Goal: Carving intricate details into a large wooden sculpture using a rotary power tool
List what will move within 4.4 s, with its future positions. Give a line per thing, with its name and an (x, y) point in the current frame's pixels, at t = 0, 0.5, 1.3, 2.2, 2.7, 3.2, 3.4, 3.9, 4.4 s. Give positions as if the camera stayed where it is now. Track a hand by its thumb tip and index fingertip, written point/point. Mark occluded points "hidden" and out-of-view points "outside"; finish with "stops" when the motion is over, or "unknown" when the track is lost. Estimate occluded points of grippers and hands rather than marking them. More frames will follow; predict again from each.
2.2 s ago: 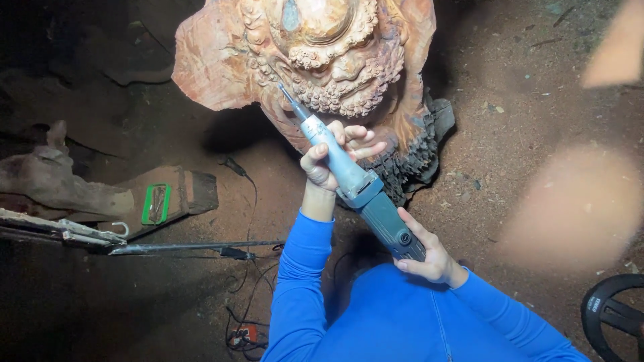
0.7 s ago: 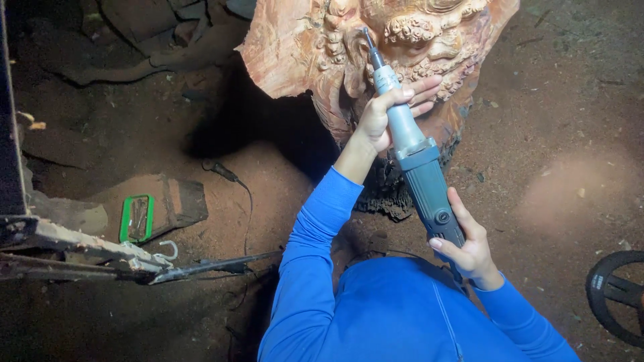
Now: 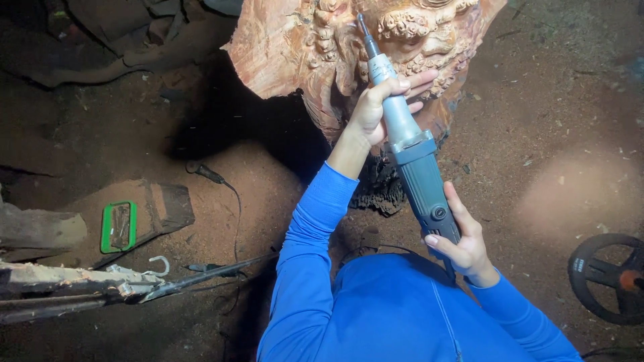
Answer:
teal and silver rotary die grinder: (414, 151) (415, 149) (429, 183) (411, 202) (418, 163) (413, 156) (415, 158) (427, 150) (424, 141)
left hand: (409, 82)/(412, 90) (416, 81)/(421, 86) (427, 125)/(448, 110) (388, 153)/(399, 148) (405, 103)/(408, 111) (399, 96)/(398, 106) (401, 99)/(401, 108) (403, 95)/(407, 94) (398, 89)/(415, 84)
right hand: (428, 237)/(449, 184) (429, 238)/(452, 187) (444, 259)/(463, 213) (449, 268)/(449, 221) (445, 243)/(455, 193) (441, 238)/(451, 189) (442, 241)/(452, 192) (472, 235)/(475, 178) (476, 229)/(476, 164)

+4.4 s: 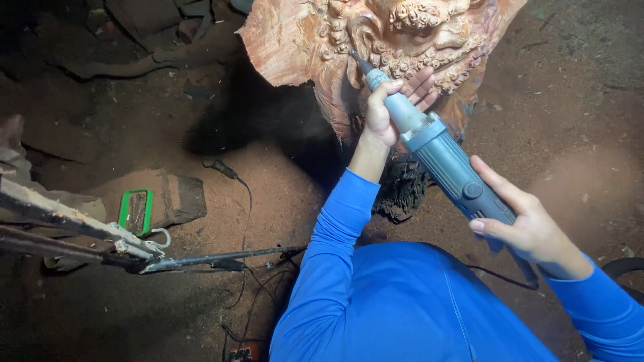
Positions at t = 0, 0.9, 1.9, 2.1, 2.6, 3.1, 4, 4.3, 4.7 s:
teal and silver rotary die grinder: (425, 135) (396, 187) (345, 188) (319, 183) (306, 163) (305, 161) (308, 168) stops
left hand: (402, 83)/(419, 78) (388, 127)/(397, 113) (351, 120)/(367, 110) (338, 119)/(354, 108) (339, 105)/(341, 110) (338, 109)/(337, 112) (335, 116)/(337, 117) (335, 116)/(345, 111) (338, 117)/(356, 99)
right hand: (472, 225)/(475, 159) (430, 257)/(405, 237) (351, 241)/(325, 260) (312, 234)/(289, 243) (291, 208)/(269, 208) (287, 205)/(267, 202) (293, 211)/(274, 210) (292, 212)/(273, 213) (293, 213)/(276, 216)

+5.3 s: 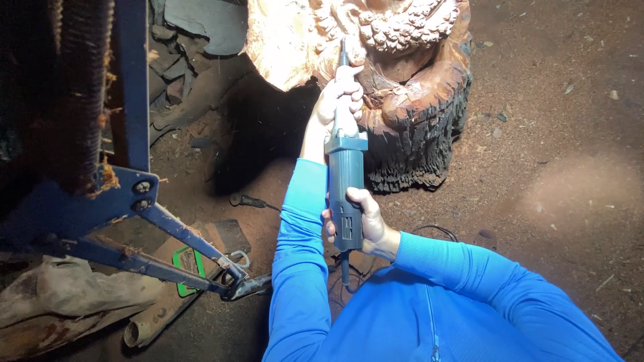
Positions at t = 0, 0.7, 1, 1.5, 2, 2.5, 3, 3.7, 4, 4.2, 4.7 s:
teal and silver rotary die grinder: (346, 145) (348, 142) (346, 142) (347, 146) (431, 160) (487, 103) (486, 97) (487, 98) stops
left hand: (357, 84)/(363, 81) (360, 83)/(363, 80) (358, 84)/(363, 79) (357, 88)/(360, 86) (420, 103)/(420, 99) (453, 43)/(450, 35) (452, 37)/(456, 14) (456, 36)/(464, 15) (472, 21)/(464, 20) (475, 18)/(465, 18) (461, 40)/(464, 37)
right hand: (348, 191)/(326, 196) (352, 189)/(329, 193) (350, 189)/(327, 193) (350, 192)/(328, 199) (443, 219)/(435, 179) (533, 174)/(542, 123) (537, 167)/(542, 117) (535, 168)/(539, 119) stops

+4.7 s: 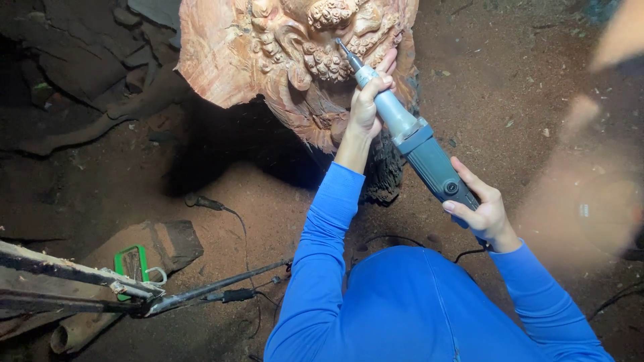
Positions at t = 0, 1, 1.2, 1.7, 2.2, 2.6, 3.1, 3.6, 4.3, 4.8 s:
teal and silver rotary die grinder: (415, 139) (414, 138) (414, 139) (412, 136) (410, 135) (411, 137) (412, 138) (415, 139) (417, 185) (362, 177)
left hand: (392, 80)/(395, 78) (392, 78)/(391, 75) (391, 79)/(390, 82) (387, 79)/(397, 61) (382, 79)/(393, 54) (388, 69)/(388, 61) (389, 70)/(386, 70) (390, 83)/(387, 86) (373, 144)/(381, 146) (341, 128)/(337, 118)
right hand: (448, 203)/(455, 161) (447, 208)/(456, 167) (447, 207)/(455, 166) (449, 200)/(456, 157) (448, 200)/(455, 156) (446, 203)/(454, 162) (446, 204)/(455, 163) (449, 203)/(457, 161) (470, 235)/(460, 193) (391, 232)/(376, 190)

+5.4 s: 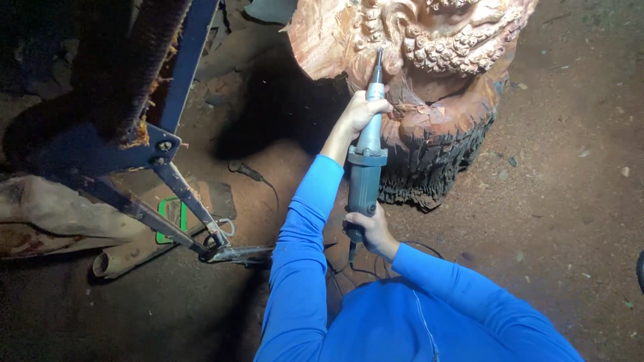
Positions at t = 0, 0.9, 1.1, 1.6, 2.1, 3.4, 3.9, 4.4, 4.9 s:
teal and silver rotary die grinder: (367, 158) (356, 156) (357, 156) (360, 162) (363, 167) (368, 165) (375, 168) (378, 169) (372, 160)
left hand: (396, 109)/(395, 90) (387, 108)/(383, 106) (388, 109)/(384, 106) (389, 116)/(391, 99) (393, 122)/(391, 119) (396, 120)/(395, 108) (399, 121)/(394, 120) (400, 122)/(392, 119) (395, 110)/(391, 106)
right hand: (346, 214)/(356, 205) (330, 207)/(340, 197) (331, 208)/(341, 198) (335, 213)/(345, 202) (339, 216)/(350, 206) (350, 214)/(360, 204) (358, 218)/(368, 207) (363, 220)/(371, 209) (356, 211)/(366, 202)

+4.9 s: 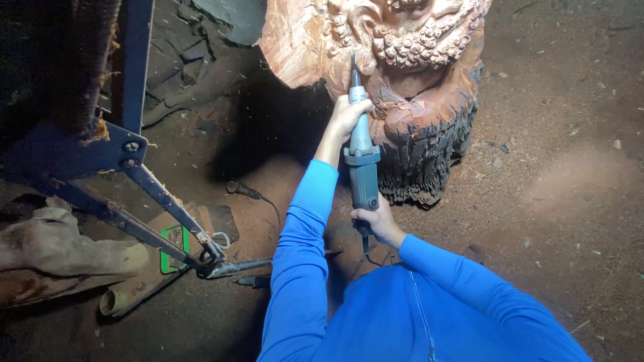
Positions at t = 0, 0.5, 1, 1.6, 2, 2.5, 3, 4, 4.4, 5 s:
teal and silver rotary die grinder: (361, 157) (360, 152) (363, 154) (453, 124) (453, 94) (455, 91) (458, 93) (466, 76) (468, 78) (466, 82)
left hand: (377, 106)/(372, 103) (373, 103)/(368, 101) (370, 103)/(371, 95) (422, 64)/(425, 70) (422, 45)/(426, 54) (423, 44)/(421, 51) (422, 46)/(423, 53) (434, 37)/(463, 19) (434, 40)/(461, 22) (435, 42)/(454, 43)
right hand: (352, 210)/(361, 199) (351, 204)/(360, 193) (359, 209)/(367, 190) (494, 199)/(502, 152) (507, 161)/(510, 117) (515, 155)/(514, 109) (522, 158)/(519, 111) (542, 140)/(537, 90) (540, 143)/(535, 93) (532, 148)/(532, 99)

